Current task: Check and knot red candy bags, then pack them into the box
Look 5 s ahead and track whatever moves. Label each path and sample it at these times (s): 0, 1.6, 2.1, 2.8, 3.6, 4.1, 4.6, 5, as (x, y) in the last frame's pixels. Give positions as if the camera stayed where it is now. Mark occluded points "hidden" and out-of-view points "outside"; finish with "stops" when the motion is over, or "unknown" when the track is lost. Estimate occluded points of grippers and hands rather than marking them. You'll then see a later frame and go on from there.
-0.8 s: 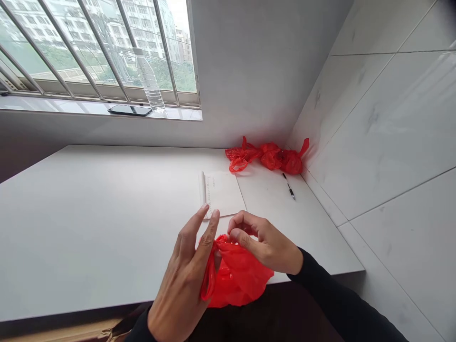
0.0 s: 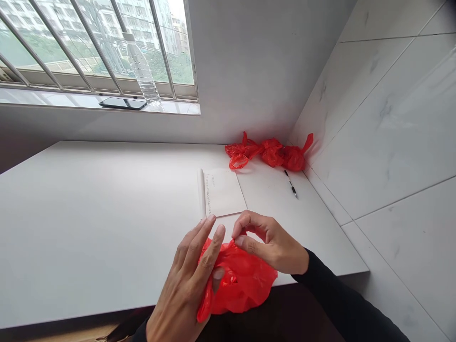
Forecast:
black and clear pen: (291, 184) (291, 184) (257, 188) (241, 191) (244, 193) (245, 193) (241, 189) (233, 186)

